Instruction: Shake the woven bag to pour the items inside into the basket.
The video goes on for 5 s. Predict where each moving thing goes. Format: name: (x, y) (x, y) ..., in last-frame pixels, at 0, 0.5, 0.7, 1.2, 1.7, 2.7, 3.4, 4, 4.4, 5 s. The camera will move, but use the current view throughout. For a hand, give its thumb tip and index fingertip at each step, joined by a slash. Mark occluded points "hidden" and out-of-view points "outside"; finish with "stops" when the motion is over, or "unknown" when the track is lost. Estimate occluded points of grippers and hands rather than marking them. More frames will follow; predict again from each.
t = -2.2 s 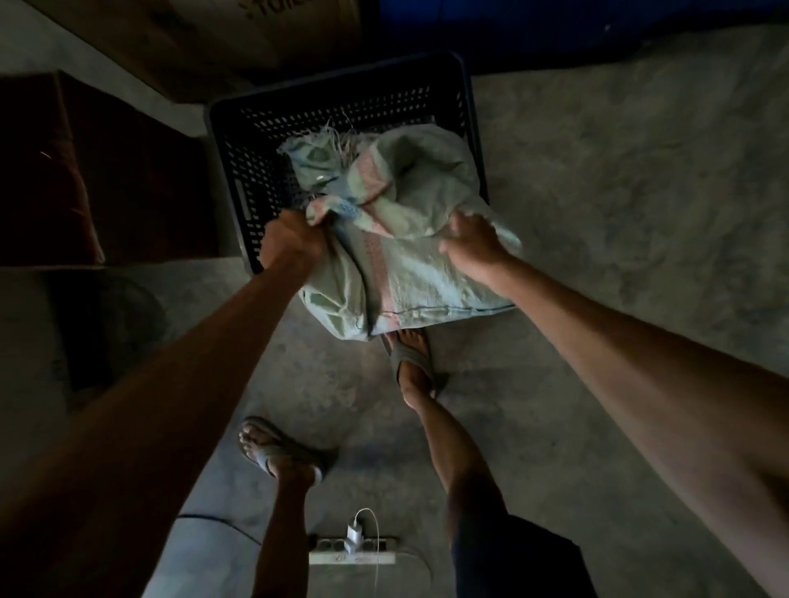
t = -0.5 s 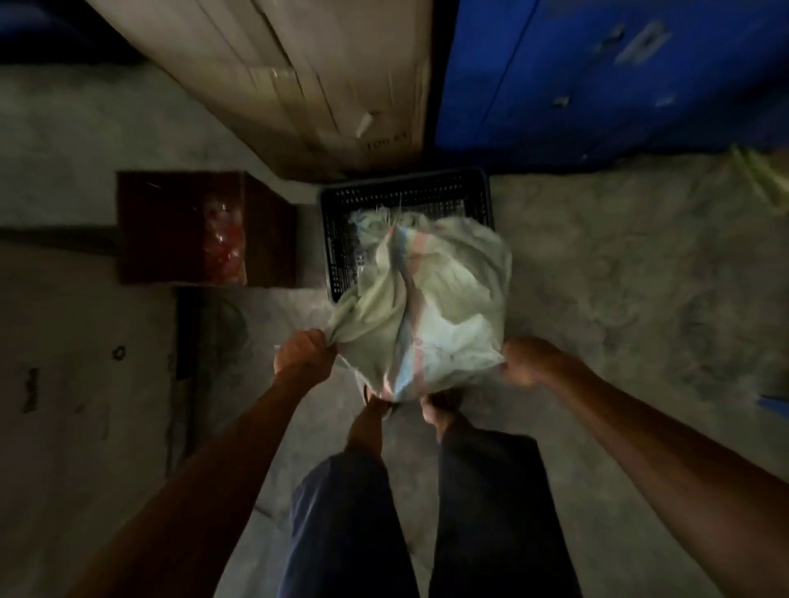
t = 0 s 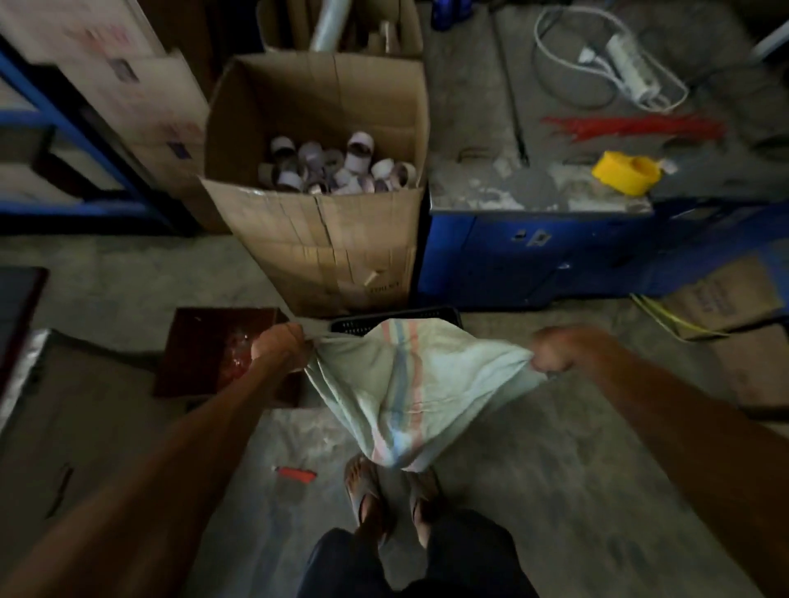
pale green striped woven bag: (413, 382) (406, 350) (405, 335) (397, 323) (417, 270) (454, 218) (451, 238) (418, 161) (391, 223) (414, 263)
left hand: (315, 339)/(295, 338) (283, 277)/(262, 269) (277, 215)/(262, 227) (143, 140)/(164, 151) outside/(194, 14) outside/(328, 1) outside/(305, 17) outside outside outside/(163, 26)
right hand: (537, 365)/(541, 362) (568, 308)/(578, 312) (560, 235)/(574, 243) (652, 168)/(667, 177) outside outside outside outside outside outside

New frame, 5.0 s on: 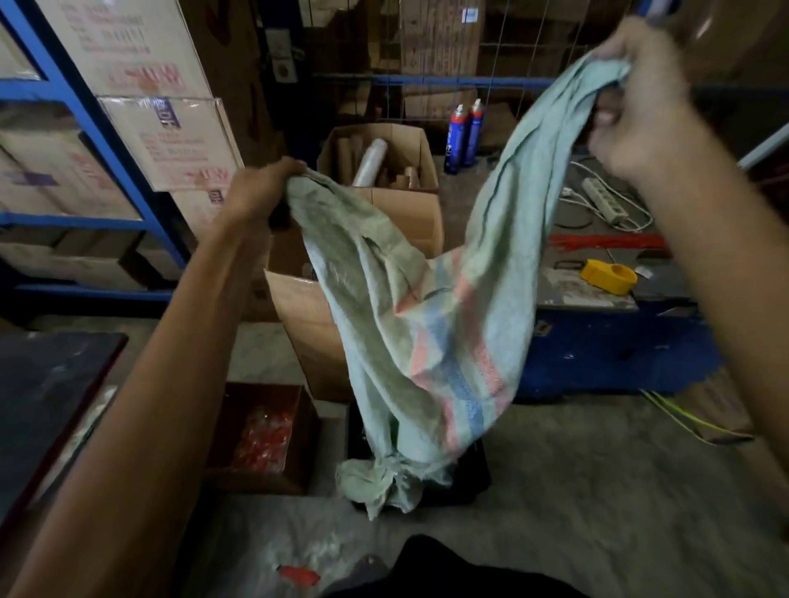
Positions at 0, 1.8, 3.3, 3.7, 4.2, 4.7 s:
pale green striped woven bag: (438, 314) (421, 308) (441, 306) (444, 284) (435, 317) (421, 375)
left hand: (305, 169)/(306, 184) (321, 197)/(346, 203) (315, 182)/(334, 193) (320, 170)/(360, 185) (317, 206)/(338, 229) (332, 317)/(322, 327)
right hand: (597, 43)/(628, 54) (565, 163)/(587, 166) (580, 180)/(558, 174) (595, 133)/(570, 131) (521, 211)/(515, 233) (532, 305)/(538, 319)

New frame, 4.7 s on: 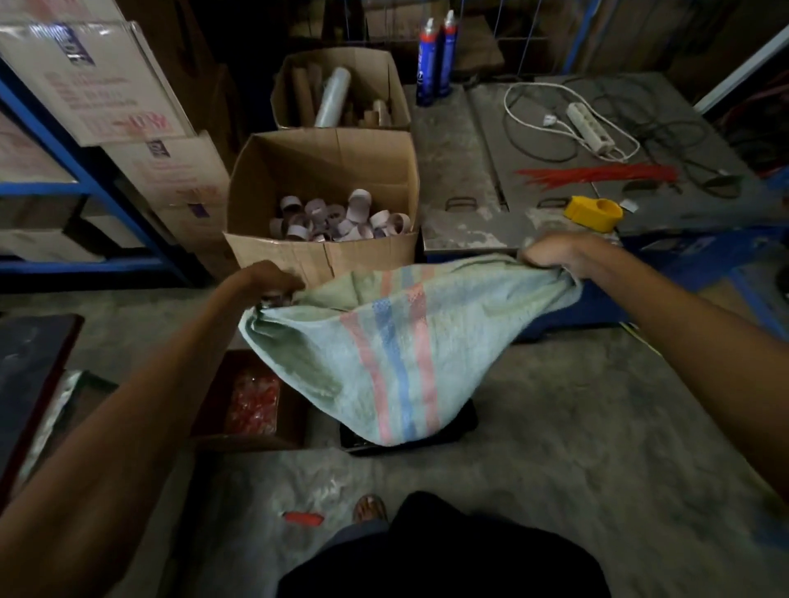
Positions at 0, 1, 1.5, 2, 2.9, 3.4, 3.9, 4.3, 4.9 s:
pale green striped woven bag: (401, 339) (413, 317) (425, 295) (421, 279) (417, 255) (425, 247) (424, 215) (433, 200) (395, 163)
left hand: (299, 283)/(289, 296) (307, 263)/(328, 257) (311, 238)/(333, 240) (322, 160)/(302, 180) (436, 106)/(416, 78) (438, 110)/(422, 109) (417, 195)/(406, 156) (418, 123)/(417, 104) (441, 267)/(431, 249)
right hand: (515, 255)/(522, 270) (527, 236)/(506, 235) (526, 190)/(518, 192) (502, 151)/(535, 137) outside/(442, 33) (428, 238)/(469, 178) (448, 150)/(467, 134) (421, 232)/(466, 207) (400, 168)/(411, 148)

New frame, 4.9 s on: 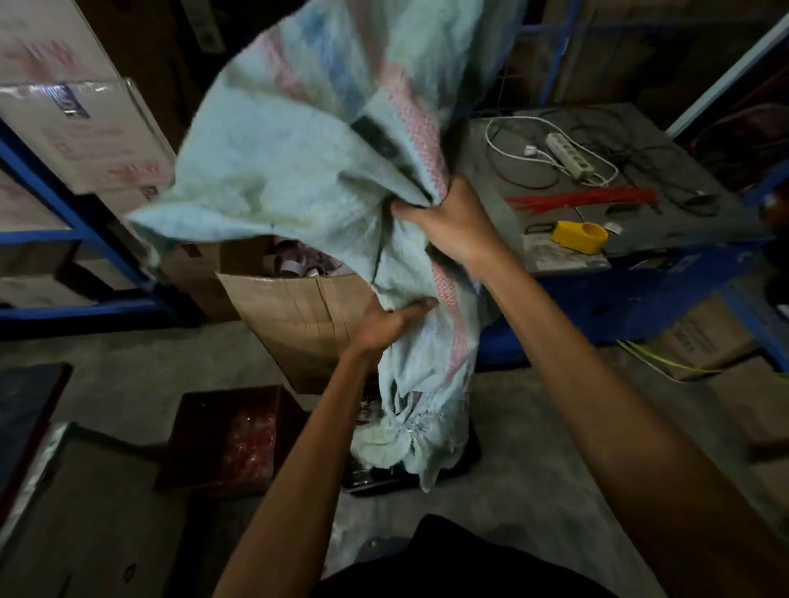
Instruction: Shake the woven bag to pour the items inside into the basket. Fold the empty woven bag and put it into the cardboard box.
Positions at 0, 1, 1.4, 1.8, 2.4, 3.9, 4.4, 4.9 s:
pale green striped woven bag: (382, 203) (418, 277) (448, 246) (459, 317) (419, 325) (447, 379) (283, 419) (124, 414)
left hand: (433, 301)/(422, 284) (418, 342)/(406, 346) (458, 310)/(423, 237) (446, 272)/(415, 251) unknown
right hand: (387, 210)/(397, 190) (474, 247)/(488, 237) (464, 203)/(462, 173) (488, 244)/(516, 169) (449, 345)/(454, 311) (440, 308)/(446, 276) (329, 413)/(309, 341) (117, 465)/(131, 358)

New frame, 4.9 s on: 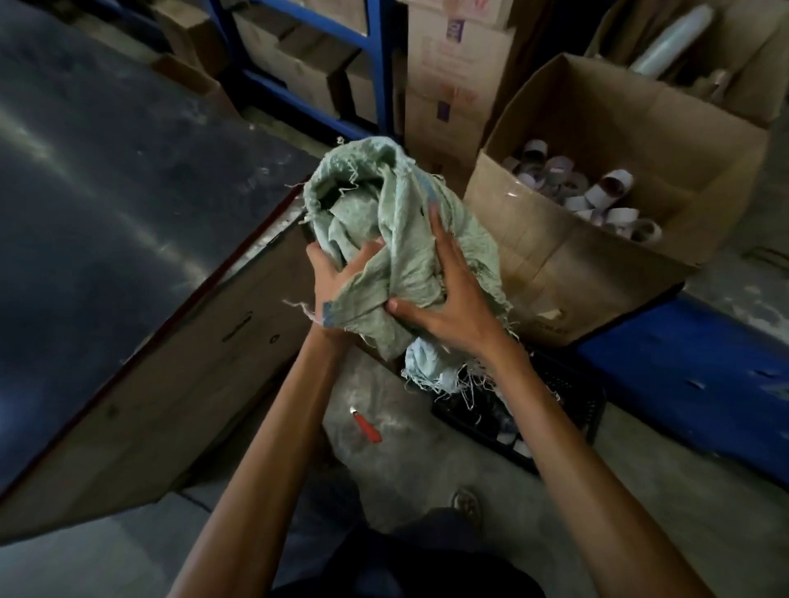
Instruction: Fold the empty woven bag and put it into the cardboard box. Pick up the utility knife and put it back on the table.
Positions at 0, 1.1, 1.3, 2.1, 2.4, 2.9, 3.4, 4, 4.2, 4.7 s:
pale green striped woven bag: (394, 253) (387, 305) (384, 303) (366, 315) stops
red utility knife: (365, 425) (365, 425) (365, 425) (365, 425) (365, 425) (363, 418) (367, 420) (297, 456) (207, 452) (59, 341)
left hand: (379, 251)/(341, 246) (380, 320)/(370, 297) (374, 317)/(362, 297) (327, 477)/(309, 462) (339, 466)/(321, 453) (340, 460)/(321, 447) (341, 466)/(321, 447) (248, 513)/(229, 492) (169, 521)/(139, 497) outside
right hand: (380, 299)/(434, 205) (382, 335)/(393, 324) (376, 324)/(390, 317) (373, 446)/(371, 428) (360, 437)/(360, 416) (364, 429)/(367, 415) (366, 426)/(371, 422) (289, 469)/(302, 462) (197, 472)/(209, 454) (45, 363)/(57, 346)

